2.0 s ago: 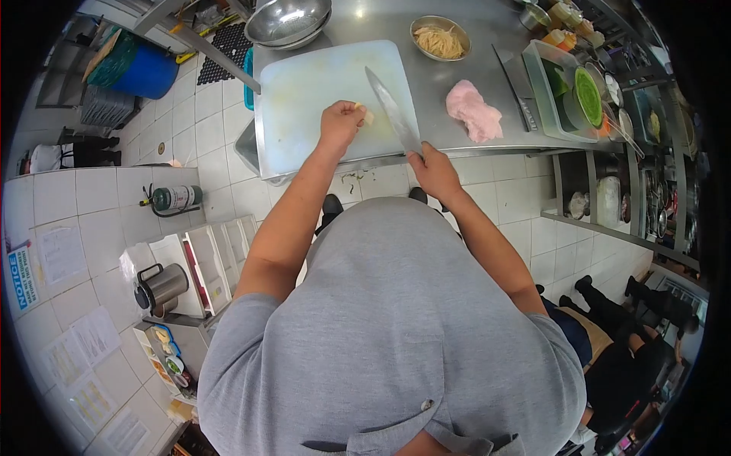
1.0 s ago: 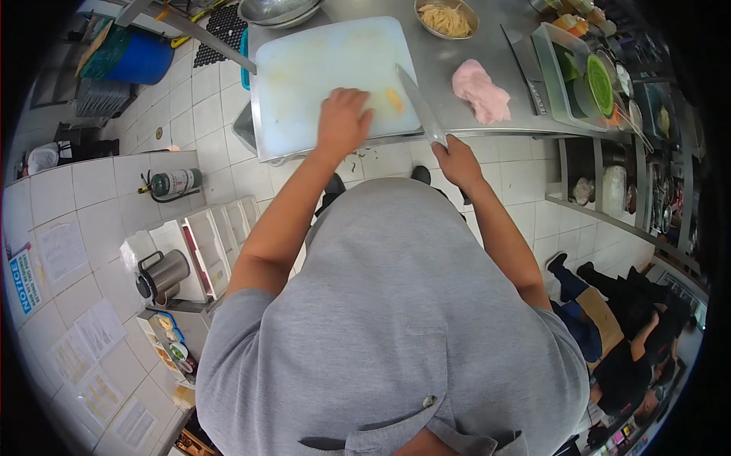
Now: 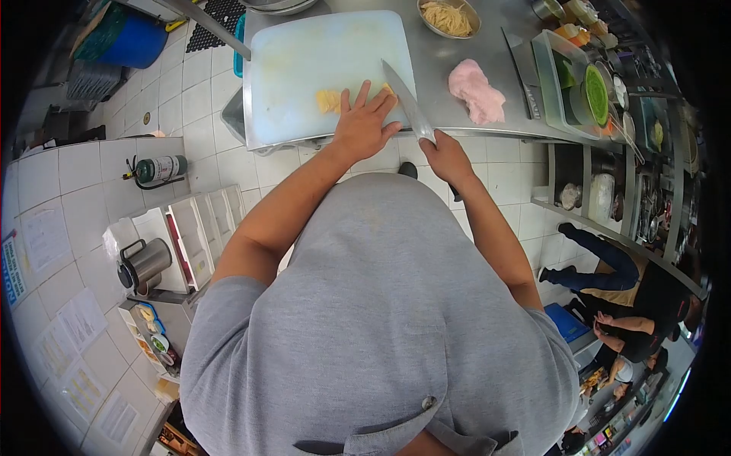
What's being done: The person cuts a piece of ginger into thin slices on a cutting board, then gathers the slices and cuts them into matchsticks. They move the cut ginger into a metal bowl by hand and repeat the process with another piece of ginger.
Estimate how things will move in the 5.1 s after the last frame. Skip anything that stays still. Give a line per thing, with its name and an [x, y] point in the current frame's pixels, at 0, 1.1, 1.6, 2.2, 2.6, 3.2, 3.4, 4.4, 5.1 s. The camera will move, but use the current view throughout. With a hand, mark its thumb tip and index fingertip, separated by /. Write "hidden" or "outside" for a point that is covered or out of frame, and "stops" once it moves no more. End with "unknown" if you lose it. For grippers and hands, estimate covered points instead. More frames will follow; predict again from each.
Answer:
chef's knife with black handle: [412, 109] [409, 106] [404, 99] [407, 107] [400, 102] [396, 87] [416, 100] stops
piece of peeled ginger: [388, 95] [388, 93] [387, 93] [389, 96] [388, 95] [375, 109] [375, 109] hidden hidden
left hand: [399, 125]/[393, 97] [401, 127]/[393, 97] [399, 121]/[388, 90] [399, 122]/[389, 90] [383, 88]/[369, 72] [328, 79]/[323, 81] [325, 90]/[319, 90] [315, 75]/[317, 71] [333, 105]/[319, 101]
right hand: [422, 140]/[431, 144] [417, 135]/[426, 139] [412, 127]/[422, 131] [417, 136]/[425, 137] [408, 128]/[416, 131] [402, 120]/[414, 126] [422, 126]/[433, 131] stops

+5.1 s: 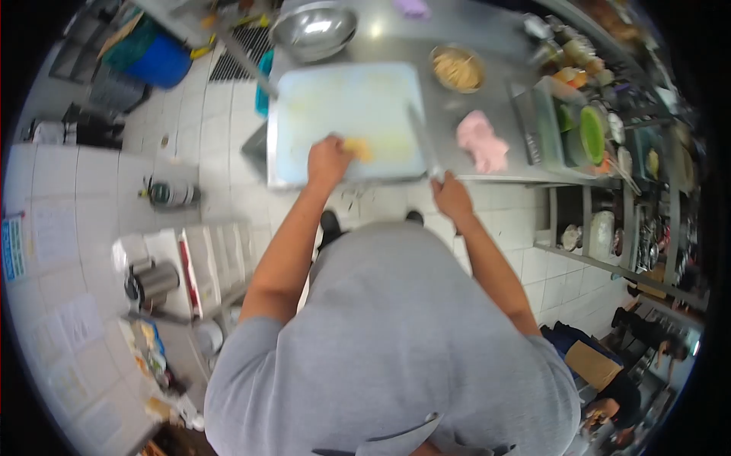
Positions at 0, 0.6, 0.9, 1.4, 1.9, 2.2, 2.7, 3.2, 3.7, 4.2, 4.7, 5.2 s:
chef's knife with black handle: [427, 148] [420, 127] [401, 114] [400, 119] [400, 119] [398, 115] [423, 145] [406, 158] [427, 153] [428, 156] [424, 156] [418, 153]
pink cloth: [482, 141] [482, 141] [482, 141] [465, 132] [490, 170] [492, 157] stops
pile of thin ginger slices: [358, 148] [358, 148] [358, 148] [358, 148] [358, 148] [378, 149] [382, 152] [388, 150] [399, 149] [403, 154] hidden hidden
left hand: [352, 153]/[339, 148] [353, 138]/[346, 133] [340, 135]/[333, 134] [343, 134]/[335, 133] [342, 136]/[334, 134] [363, 152]/[359, 136] [381, 162]/[377, 146] [381, 161]/[378, 150] [395, 159]/[392, 147] [400, 164]/[407, 146] [403, 157]/[405, 152] [403, 154]/[405, 148]
right hand: [432, 179]/[444, 180] [426, 162]/[432, 150] [416, 150]/[413, 135] [461, 151]/[462, 133] [504, 178]/[494, 167] [419, 163]/[415, 138] [434, 179]/[440, 172] [424, 195]/[428, 188] [439, 192]/[445, 185] [440, 194]/[446, 192] [438, 192]/[444, 185] [440, 189]/[440, 182]

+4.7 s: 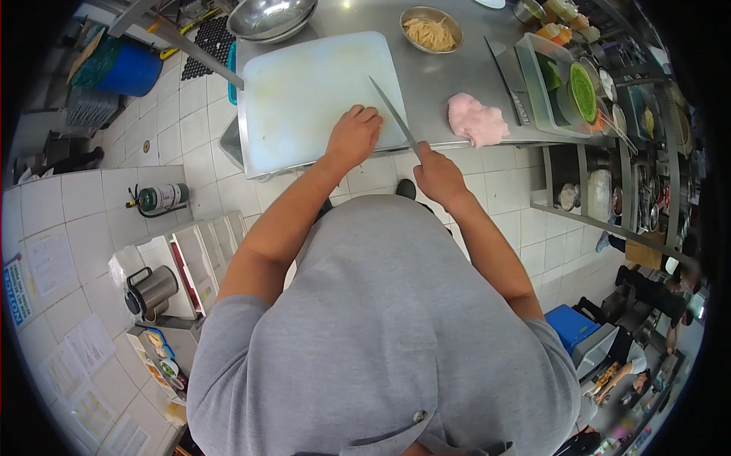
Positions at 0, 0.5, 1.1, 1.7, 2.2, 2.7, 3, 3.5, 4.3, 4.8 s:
chef's knife with black handle: [402, 125] [394, 123] [395, 133] [398, 134] [401, 143] [396, 137] [398, 140] [384, 121] [391, 128] [390, 132]
right hand: [421, 162]/[427, 154] [422, 158]/[421, 151] [421, 170]/[421, 164] [424, 170]/[423, 162] [424, 177]/[424, 167] [421, 176]/[422, 165] [425, 176]/[425, 164] [410, 160]/[411, 145] [417, 163]/[417, 154] [415, 164]/[414, 156]

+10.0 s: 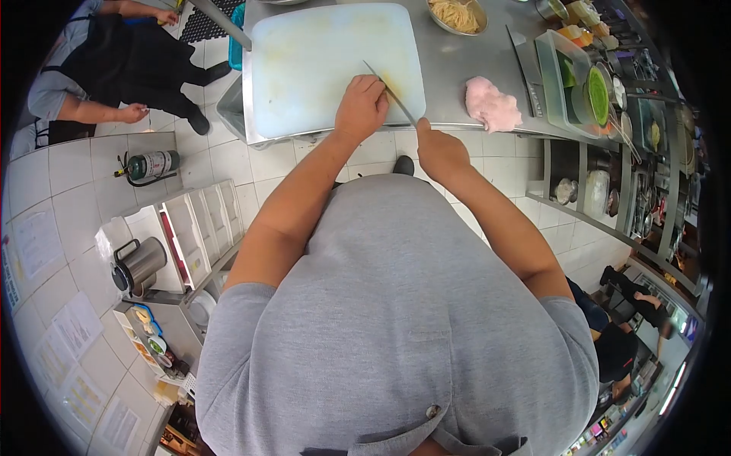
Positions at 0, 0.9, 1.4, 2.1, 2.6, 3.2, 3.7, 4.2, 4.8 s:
right hand: [428, 142]/[427, 134] [424, 136]/[424, 131] [424, 133]/[423, 123] [422, 131]/[422, 127] [424, 132]/[423, 127] [419, 132]/[418, 127] [426, 141]/[428, 131] [422, 128]/[423, 122] [423, 132]/[423, 126]

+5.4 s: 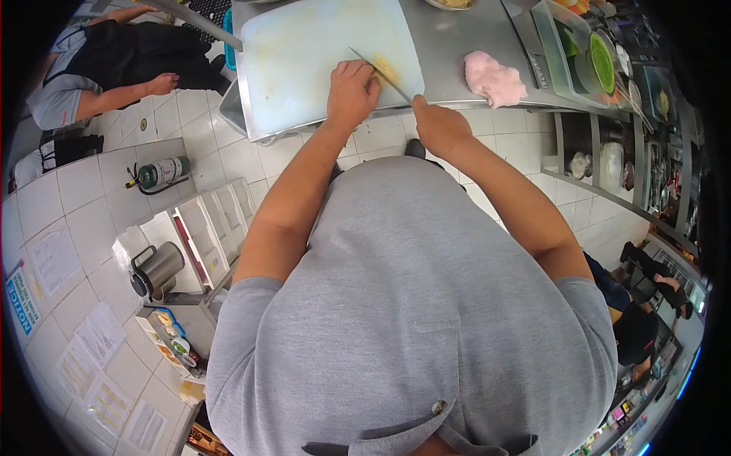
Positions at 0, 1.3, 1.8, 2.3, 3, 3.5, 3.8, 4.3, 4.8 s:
left hand: [375, 80]/[373, 71] [373, 82]/[370, 76] [370, 83]/[368, 77] [371, 80]/[369, 75] [368, 81]/[368, 75] [365, 80]/[367, 72] [362, 78]/[365, 71] stops
right hand: [425, 117]/[425, 111] [419, 113]/[418, 104] [417, 111]/[414, 95] [423, 112]/[422, 107] [419, 111]/[419, 104] [421, 119]/[420, 113] stops

